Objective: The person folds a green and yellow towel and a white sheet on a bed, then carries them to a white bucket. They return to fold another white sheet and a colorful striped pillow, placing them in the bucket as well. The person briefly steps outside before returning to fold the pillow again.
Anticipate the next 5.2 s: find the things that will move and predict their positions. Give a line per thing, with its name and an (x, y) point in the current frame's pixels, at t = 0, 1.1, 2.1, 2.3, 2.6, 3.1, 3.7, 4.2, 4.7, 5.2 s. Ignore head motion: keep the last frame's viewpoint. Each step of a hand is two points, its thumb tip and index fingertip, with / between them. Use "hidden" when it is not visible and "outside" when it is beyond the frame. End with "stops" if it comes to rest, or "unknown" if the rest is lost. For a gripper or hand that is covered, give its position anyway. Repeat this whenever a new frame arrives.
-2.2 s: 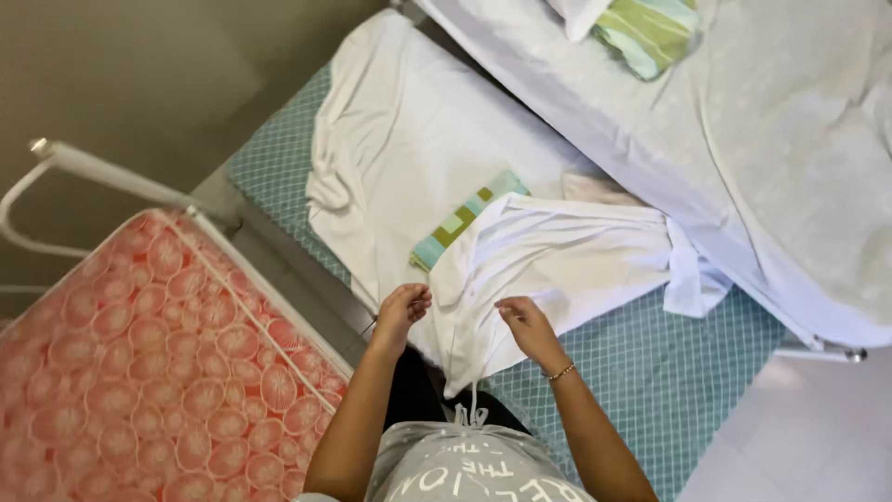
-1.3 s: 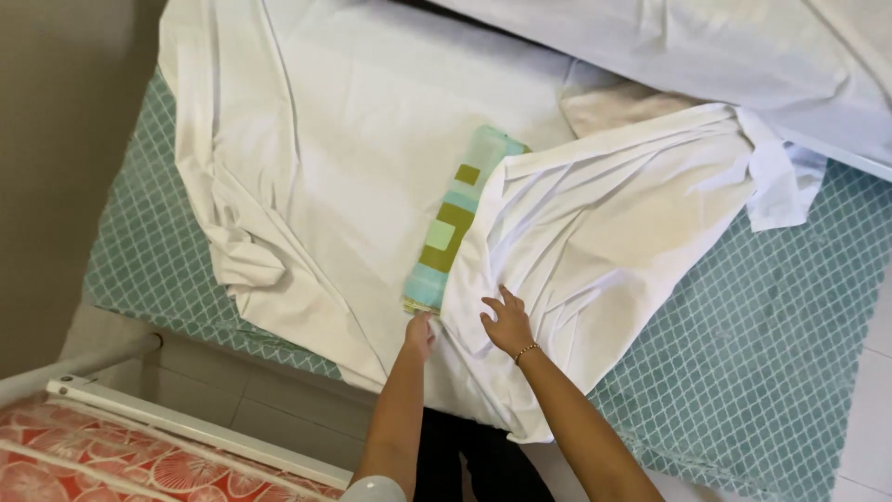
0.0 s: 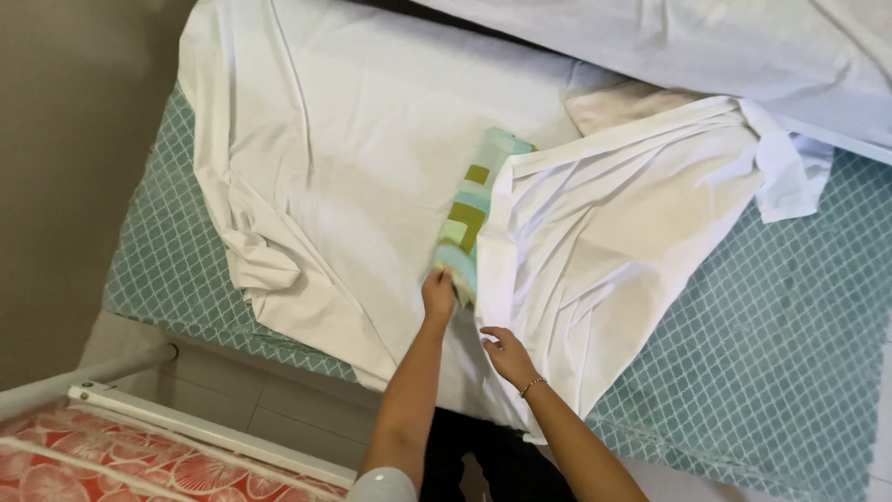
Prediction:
green and blue patterned sheet: (470, 216) (555, 244) (355, 263) (430, 306) (389, 292) (439, 256) (426, 326) (446, 296) (494, 358) (508, 408)
white bed sheet: (411, 209) (411, 209) (411, 209) (411, 209) (411, 209) (411, 209) (437, 190) (454, 188) (467, 222) (431, 213)
left hand: (448, 270)/(450, 271) (264, 55)/(285, 46) (250, 206)/(140, 176) (421, 241)/(395, 203) (344, 229)/(370, 186) (395, 278)/(261, 290) (388, 308)/(371, 299) (414, 291)/(396, 276) (513, 360)/(512, 337) (532, 474)/(571, 451)
right hand: (483, 342)/(482, 329) outside/(865, 227) (432, 128)/(401, 133) (394, 175)/(353, 191) (446, 282)/(451, 180) (516, 149)/(485, 139) (539, 283)/(546, 283) (508, 293)/(556, 270) (566, 346)/(554, 360) (584, 297)/(634, 272)

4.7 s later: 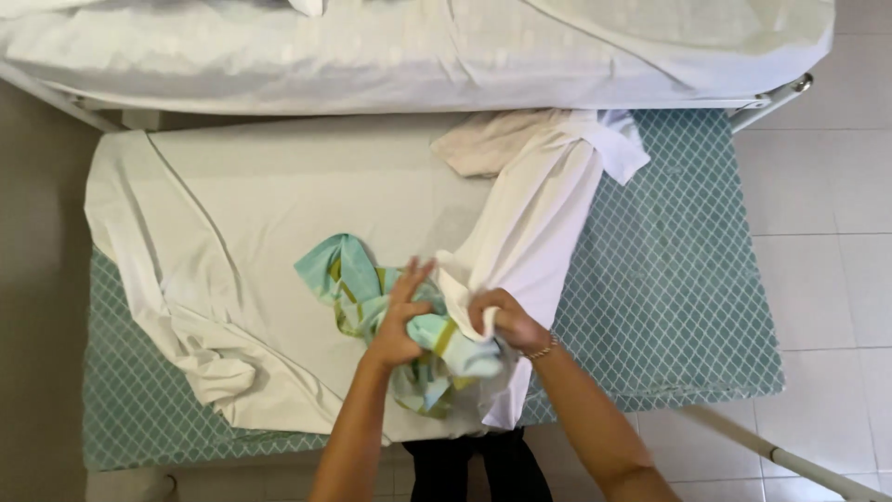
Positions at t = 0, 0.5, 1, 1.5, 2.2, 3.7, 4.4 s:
green and blue patterned sheet: (404, 328) (439, 367) (420, 338) (435, 352) (390, 316) (383, 358) outside
white bed sheet: (383, 223) (370, 234) (325, 254) (320, 234) (306, 214) (275, 234) (275, 234)
yellow towel: hidden (409, 249) (409, 249) (409, 249) (409, 249) (376, 304) outside
beige towel: (488, 142) (488, 142) (488, 142) (488, 142) (488, 142) (449, 309) outside
left hand: (446, 334)/(440, 314) (493, 435)/(524, 405) (474, 351)/(467, 285) (440, 346)/(449, 308) (363, 304)/(365, 294) (433, 344)/(435, 344) outside
right hand: (489, 311)/(484, 326) (520, 270)/(557, 237) (524, 356)/(513, 342) (535, 338)/(531, 318) (505, 289)/(513, 270) (442, 351)/(440, 324) outside/(672, 490)

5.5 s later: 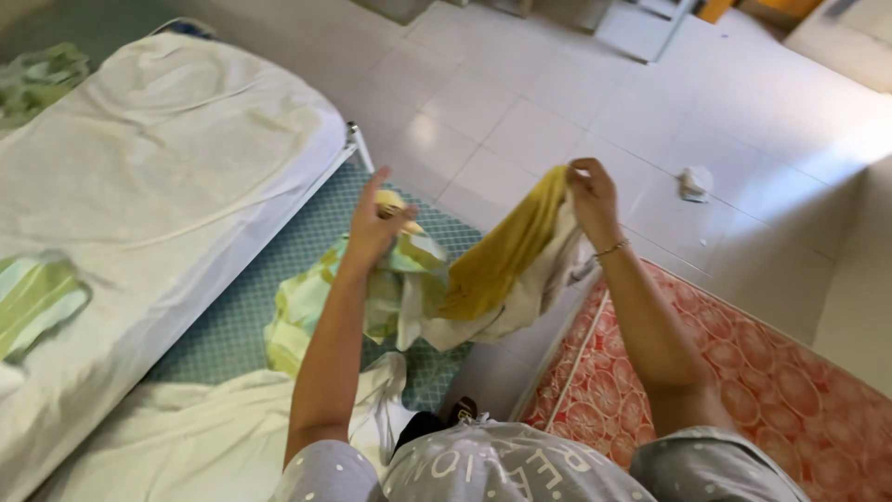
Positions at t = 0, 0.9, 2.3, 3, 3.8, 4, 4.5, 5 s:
green and blue patterned sheet: (355, 296) (545, 204) (688, 27) outside outside outside outside outside
yellow towel: (505, 251) (596, 72) outside outside outside outside outside outside
beige towel: (537, 279) (608, 125) outside outside outside outside outside outside
left hand: (415, 210)/(386, 170) (582, 109)/(589, 93) outside outside outside outside outside outside
right hand: (570, 173)/(568, 169) (554, 251)/(610, 189) outside outside outside outside outside outside

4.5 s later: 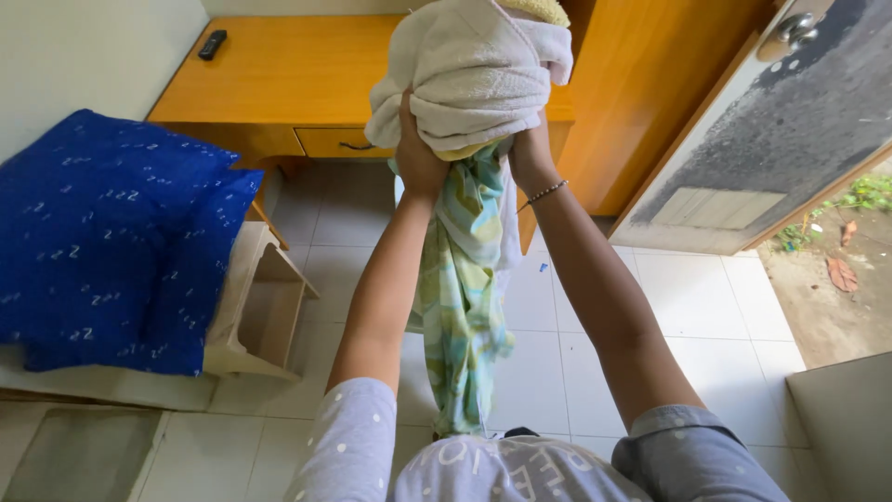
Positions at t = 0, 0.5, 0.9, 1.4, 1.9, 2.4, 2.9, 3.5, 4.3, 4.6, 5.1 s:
green and blue patterned sheet: (464, 279) (430, 313) (427, 294) (429, 299) (451, 228) (407, 206) (412, 230) (494, 290) (494, 290) hidden hidden
yellow towel: (530, 11) (421, 178) (426, 167) (426, 167) (426, 167) (426, 167) (426, 167) (426, 167) hidden hidden hidden
beige towel: (467, 77) (430, 205) (437, 192) (437, 192) (437, 192) (437, 192) (437, 192) (437, 192) hidden hidden hidden
left hand: (461, 124)/(408, 84) (431, 276)/(404, 246) (421, 318)/(382, 310) (440, 303)/(443, 307) (387, 154)/(399, 153) (376, 209)/(361, 205) (428, 257)/(420, 249) (517, 244)/(525, 242) outside outside outside
right hand: (525, 93)/(514, 73) (469, 254)/(484, 234) (476, 270)/(486, 257) (472, 327)/(484, 313) (480, 265)/(472, 260) (438, 166)/(437, 155) (479, 244)/(482, 231) (640, 280)/(634, 273) outside outside outside

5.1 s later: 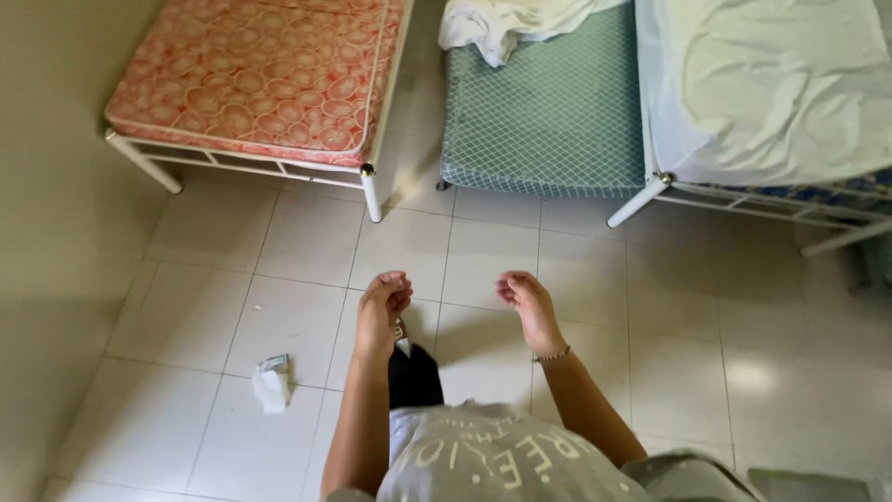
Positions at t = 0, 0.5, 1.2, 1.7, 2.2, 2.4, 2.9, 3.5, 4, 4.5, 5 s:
white bed sheet: (516, 20) (516, 20) (516, 20) (516, 20) (516, 20) (516, 20) (516, 20) (549, 22) outside outside outside
left hand: (392, 284)/(402, 279) (408, 163)/(415, 164) (453, 22)/(458, 24) outside outside outside (529, 2)/(532, 10) (524, 13)/(528, 22) (538, 5)/(536, 15) outside outside
right hand: (514, 278)/(504, 277) (484, 173)/(475, 174) (529, 23)/(521, 26) outside outside outside (559, 44)/(557, 45) (545, 104)/(545, 109) (577, 14)/(570, 17) outside outside

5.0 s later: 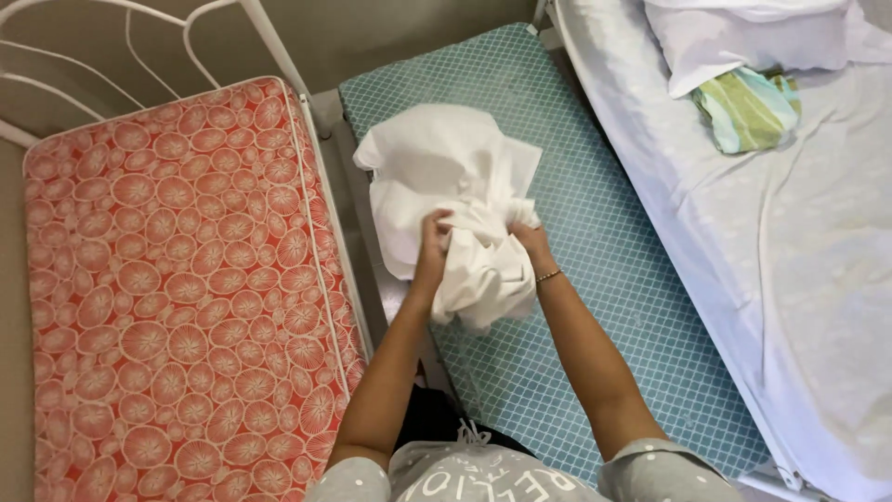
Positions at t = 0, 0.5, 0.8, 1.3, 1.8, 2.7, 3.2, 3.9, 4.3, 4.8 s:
white bed sheet: (453, 209) (465, 226) (451, 182) (490, 214) (608, 288) outside outside outside hidden hidden
left hand: (453, 230)/(459, 217) (455, 225)/(458, 179) (459, 212)/(468, 165) (447, 197)/(460, 152) (593, 272)/(634, 250) outside outside outside outside unknown
right hand: (506, 228)/(500, 217) (487, 260)/(510, 218) (477, 276)/(551, 228) (587, 210)/(566, 198) (575, 320)/(657, 305) outside outside outside unknown

